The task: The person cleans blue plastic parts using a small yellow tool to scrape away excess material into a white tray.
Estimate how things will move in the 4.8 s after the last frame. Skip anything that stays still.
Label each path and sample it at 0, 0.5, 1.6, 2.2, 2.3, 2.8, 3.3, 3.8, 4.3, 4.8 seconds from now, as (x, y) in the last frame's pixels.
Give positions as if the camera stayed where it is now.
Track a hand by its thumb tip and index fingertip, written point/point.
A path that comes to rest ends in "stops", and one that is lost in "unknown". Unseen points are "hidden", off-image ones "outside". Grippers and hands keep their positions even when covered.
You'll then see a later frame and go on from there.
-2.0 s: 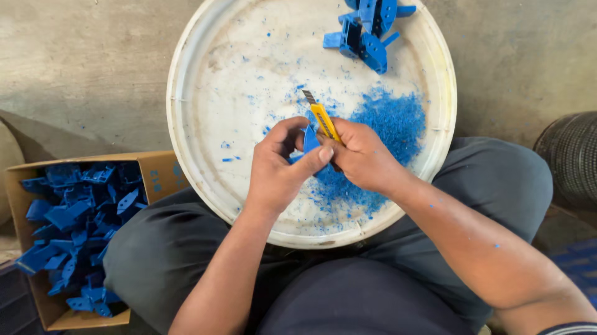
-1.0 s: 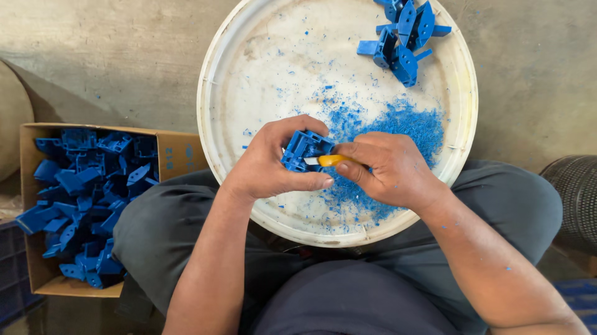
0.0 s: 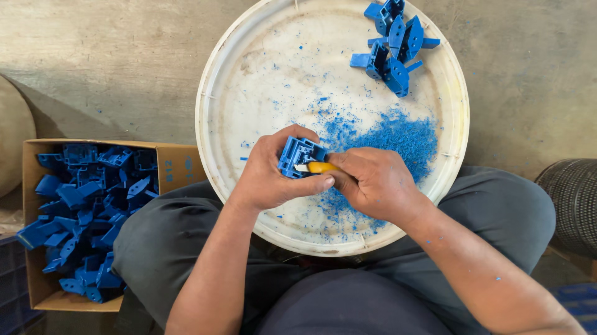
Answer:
yellow utility knife: (321, 167) (324, 158) (326, 162) (325, 155) stops
left hand: (330, 183)/(318, 150) (339, 169)/(316, 143) (329, 183)/(315, 143) (330, 172)/(314, 140) (330, 169)/(314, 137) (317, 167)/(317, 137) stops
right hand: (329, 176)/(328, 161) (339, 169)/(331, 152) (329, 170)/(331, 156) (332, 164)/(334, 148) (333, 164)/(334, 148) (336, 160)/(334, 155) stops

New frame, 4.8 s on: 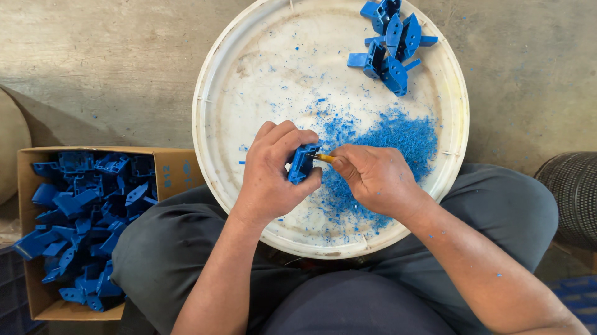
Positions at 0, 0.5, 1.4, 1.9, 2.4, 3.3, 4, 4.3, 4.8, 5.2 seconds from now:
blue plastic part: (302, 163) (300, 162) (304, 156) (291, 150) (298, 153) (298, 153) (298, 159) stops
left hand: (314, 171)/(315, 143) (317, 172)/(309, 145) (335, 167)/(311, 135) (329, 159)/(304, 134) (333, 169)/(308, 132) (329, 168)/(309, 138) (322, 181)/(314, 146) (321, 184)/(316, 148) (320, 187)/(316, 150) (317, 183)/(313, 149)
right hand: (331, 162)/(335, 159) (329, 165)/(324, 149) (328, 153)/(329, 162) (328, 155)/(328, 160) (331, 162)/(325, 147) (334, 162)/(326, 146) (327, 168)/(323, 154) (330, 173)/(327, 153) (327, 175)/(328, 156) (326, 178)/(324, 159)

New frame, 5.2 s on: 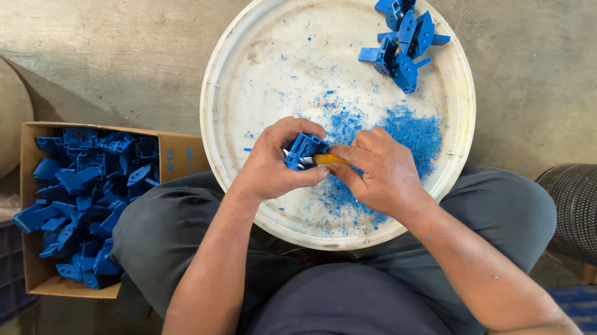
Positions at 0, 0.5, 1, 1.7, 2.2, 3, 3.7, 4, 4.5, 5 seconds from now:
yellow utility knife: (328, 159) (328, 151) (328, 157) (334, 141) (404, 128) (381, 260) (360, 189) (365, 204) (348, 214) (354, 224)
blue plastic part: (305, 151) (305, 147) (306, 148) (312, 147) (299, 239) (338, 263) (328, 233) (309, 233) (314, 234) (306, 232)
left hand: (323, 175)/(320, 141) (331, 168)/(319, 132) (331, 173)/(320, 134) (347, 165)/(323, 132) (302, 251)/(300, 227) (327, 278)/(325, 242) (346, 277)/(315, 212) (318, 238)/(301, 220) (318, 238)/(307, 221) (313, 233)/(299, 214)
right hand: (331, 171)/(331, 152) (333, 159)/(328, 146) (332, 160)/(326, 156) (345, 148)/(344, 158) (418, 137)/(392, 143) (360, 288)/(364, 236) (363, 203)/(345, 202) (360, 216)/(349, 202) (344, 219)/(345, 208) (354, 230)/(347, 219)

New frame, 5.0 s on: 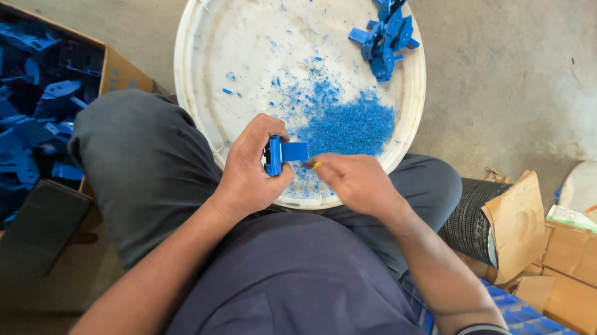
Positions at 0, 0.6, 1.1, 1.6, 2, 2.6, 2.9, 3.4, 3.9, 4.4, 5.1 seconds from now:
yellow utility knife: (316, 165) (326, 152) (316, 161) (330, 161) (352, 125) (352, 111) (382, 86) (363, 115) (346, 97) (337, 109) (333, 116)
blue plastic part: (282, 154) (273, 157) (277, 160) (283, 171) (6, 114) hidden hidden hidden hidden hidden hidden
blue plastic part: (382, 64) (382, 64) (382, 64) (382, 64) (382, 64) (382, 64) (368, 82) (344, 98) (327, 103) (319, 116) (322, 118)
left hand: (285, 159)/(283, 131) (282, 146)/(287, 133) (287, 146)/(291, 144) (288, 140)/(292, 156) (41, 144)/outside (56, 69)/(51, 58) (294, 85)/(285, 82) (334, 98)/(333, 85) (312, 95)/(321, 97) (314, 80)/(313, 83) (316, 84)/(313, 79)
right hand: (318, 168)/(309, 161) (297, 169)/(317, 156) (294, 170)/(317, 171) (301, 159)/(296, 154) (328, 127)/(329, 123) (344, 113)/(350, 114) (363, 90)/(381, 81) (339, 120)/(347, 107) (347, 100)/(338, 91) (310, 149)/(327, 108) (303, 152)/(334, 129)

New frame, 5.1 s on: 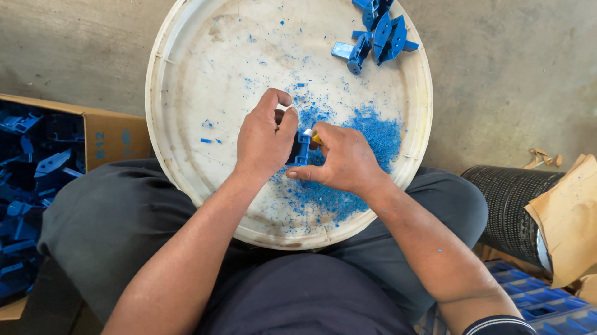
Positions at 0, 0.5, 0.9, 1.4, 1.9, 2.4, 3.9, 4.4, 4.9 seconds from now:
yellow utility knife: (316, 139) (311, 150) (313, 145) (311, 161) (328, 128) (322, 125) (314, 142) (313, 138) (326, 130)
blue plastic part: (299, 148) (298, 147) (298, 147) (296, 146) (303, 130) (300, 137) (295, 143) (285, 141) (288, 137)
left hand: (292, 110)/(289, 104) (290, 111)/(286, 104) (290, 109)/(286, 102) (285, 109)/(282, 102) (285, 99)/(292, 126) (281, 102)/(288, 123) (284, 103)/(284, 128) (269, 103)/(271, 126) (276, 96)/(279, 118)
right hand: (288, 182)/(321, 150) (285, 177)/(319, 159) (285, 177)/(321, 156) (284, 172)/(322, 166) (307, 138)/(316, 139) (293, 152)/(318, 132) (286, 157)/(316, 147) (294, 144)/(307, 137) (310, 120)/(301, 117)

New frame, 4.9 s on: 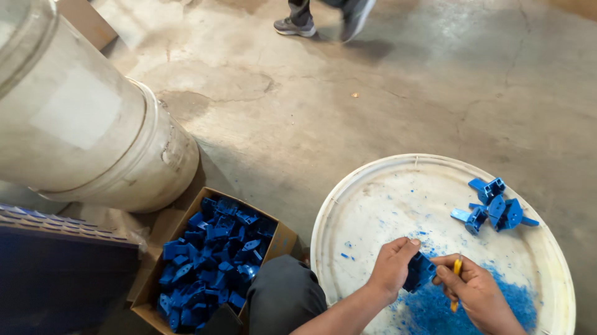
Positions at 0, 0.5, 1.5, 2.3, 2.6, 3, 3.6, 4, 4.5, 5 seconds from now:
yellow utility knife: (456, 279) (451, 272) (439, 293) (450, 283) (449, 285) (451, 279) (443, 283) (439, 290) stops
blue plastic part: (419, 272) (418, 273) (426, 277) (431, 264) (431, 263) (421, 273) (421, 283) stops
left hand: (412, 240)/(412, 256) (408, 255)/(409, 266) (413, 250)/(413, 273) (422, 265)/(422, 261) (423, 265)/(423, 261) (416, 249)/(419, 261) (421, 253)/(421, 268) stops
right hand: (440, 266)/(431, 261) (423, 282)/(448, 277) (419, 295)/(446, 306) (423, 286)/(452, 296) (424, 285)/(455, 300) (421, 296)/(447, 284) (412, 312)/(446, 289) (411, 306)/(441, 296) (411, 305)/(440, 295) (411, 306)/(446, 294)

